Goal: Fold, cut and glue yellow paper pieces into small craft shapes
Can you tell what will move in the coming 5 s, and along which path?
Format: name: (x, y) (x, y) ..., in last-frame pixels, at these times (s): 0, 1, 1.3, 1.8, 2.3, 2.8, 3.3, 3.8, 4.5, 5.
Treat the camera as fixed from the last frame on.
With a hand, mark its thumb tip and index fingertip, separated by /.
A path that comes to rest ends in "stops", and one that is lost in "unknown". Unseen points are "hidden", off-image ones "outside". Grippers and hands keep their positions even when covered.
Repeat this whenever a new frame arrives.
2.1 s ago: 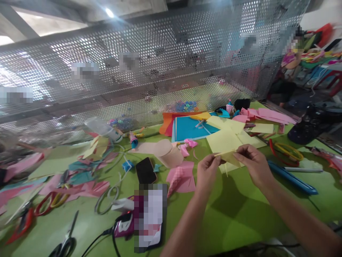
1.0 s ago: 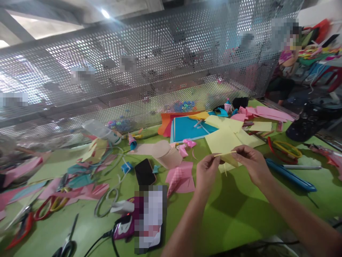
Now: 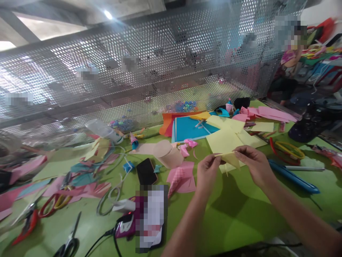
left hand: (221, 157)/(223, 156) (225, 160)/(229, 159) (226, 160)/(229, 160) (224, 160)/(225, 159) (223, 159)/(222, 159) (223, 160)/(223, 159) (224, 161)/(224, 160) stops
right hand: (235, 153)/(234, 153) (231, 159)/(230, 157) (230, 159)/(230, 158) stops

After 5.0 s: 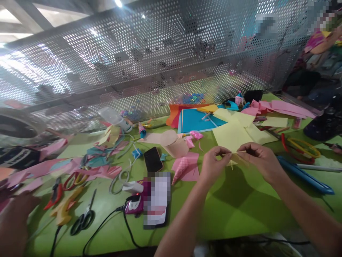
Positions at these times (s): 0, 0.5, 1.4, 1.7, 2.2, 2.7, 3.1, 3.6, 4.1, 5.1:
folded yellow paper piece: (234, 158) (234, 158) (234, 157) (235, 158) (233, 159) (234, 159) (234, 159) (233, 159) (233, 159) (232, 166)
right hand: (238, 153)/(239, 153) (237, 154)/(238, 155) (238, 153)/(238, 154) (237, 153)/(238, 154) (237, 153)/(237, 155) (236, 154)/(237, 157) (236, 154)/(237, 157) (236, 156)/(237, 157) (236, 155)/(237, 157) (240, 112)/(240, 110)

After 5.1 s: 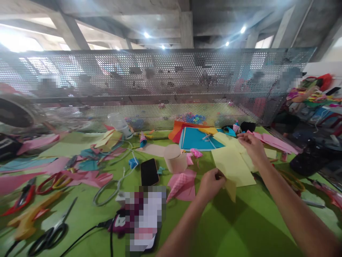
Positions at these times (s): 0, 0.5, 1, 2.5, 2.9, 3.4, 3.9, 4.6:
blue folded paper craft: (230, 132) (230, 132) (231, 125) (223, 168) (225, 169) stops
left hand: (224, 180)/(225, 179) (221, 181)/(223, 179) (223, 173)/(220, 172) (221, 167)/(217, 164) (222, 167)/(218, 165) (229, 173)/(224, 169) (227, 168)/(223, 168) (227, 169)/(224, 170)
right hand: (239, 139)/(239, 138) (231, 132)/(233, 131) (237, 127)/(237, 128) (234, 173)/(230, 170) (233, 174)/(231, 170) (235, 172)/(233, 169) (233, 174)/(231, 170) (233, 174)/(231, 173)

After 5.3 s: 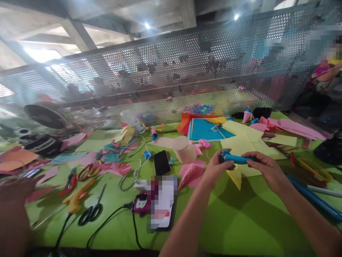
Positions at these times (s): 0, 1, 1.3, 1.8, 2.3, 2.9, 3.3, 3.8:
folded yellow paper piece: (235, 177) (235, 177) (235, 177) (234, 175) (235, 176) (238, 166) (238, 168) (237, 169)
blue folded paper craft: (235, 158) (241, 118) stops
left hand: (236, 162)/(231, 151) (214, 146)/(216, 156) (220, 153)/(218, 157) (227, 169)/(224, 163) (227, 173)/(226, 168) (233, 161)/(230, 158) (235, 160)/(231, 160) (236, 161)/(231, 162)
right hand: (247, 160)/(243, 156) (242, 112)/(244, 109) (250, 133)/(251, 132) (237, 173)/(239, 169) (239, 179)/(238, 170) (240, 167)/(242, 164) stops

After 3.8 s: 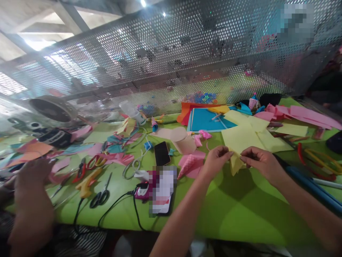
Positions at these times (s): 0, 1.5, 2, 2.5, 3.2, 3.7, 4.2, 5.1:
folded yellow paper piece: (236, 161) (237, 161) (238, 160) (237, 161) (241, 160) stops
left hand: (235, 153)/(230, 153) (238, 157)/(231, 161) (238, 158)/(234, 161) (237, 158)/(234, 162) (238, 160)/(238, 161) stops
right hand: (239, 158)/(241, 157) (239, 156)/(242, 158) (240, 156)/(243, 157) (240, 156)/(241, 157) (242, 154)/(243, 154) stops

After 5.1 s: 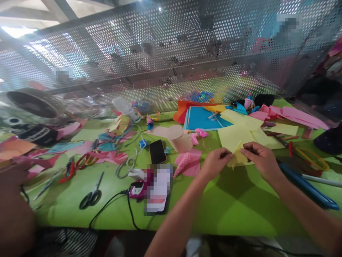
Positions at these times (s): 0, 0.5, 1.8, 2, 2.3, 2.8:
right hand: (240, 150)/(241, 151) (237, 153)/(240, 154) (238, 152)/(242, 157) (237, 151)/(242, 158) (236, 151)/(239, 156) (237, 151)/(238, 153)

